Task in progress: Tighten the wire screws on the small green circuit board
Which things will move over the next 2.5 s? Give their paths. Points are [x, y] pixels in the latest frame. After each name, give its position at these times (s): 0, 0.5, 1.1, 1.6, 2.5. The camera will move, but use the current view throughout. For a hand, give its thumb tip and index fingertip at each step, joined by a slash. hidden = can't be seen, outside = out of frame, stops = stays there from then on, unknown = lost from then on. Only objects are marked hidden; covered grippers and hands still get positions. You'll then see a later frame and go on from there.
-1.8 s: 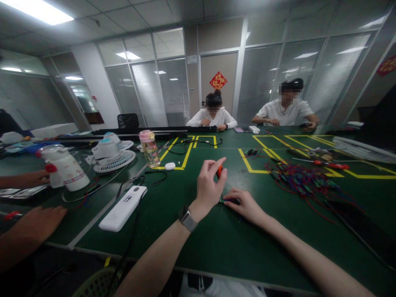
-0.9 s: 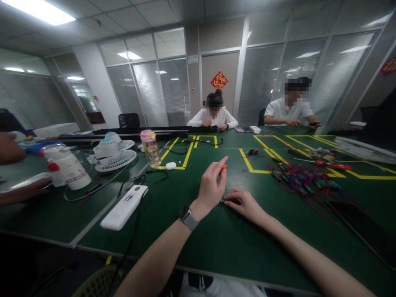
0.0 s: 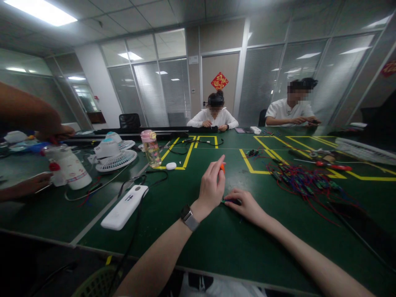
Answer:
left hand: [222, 170]/[226, 156] [224, 171]/[229, 160] [227, 171]/[229, 166] [228, 172]/[230, 164] [229, 173]/[231, 161]

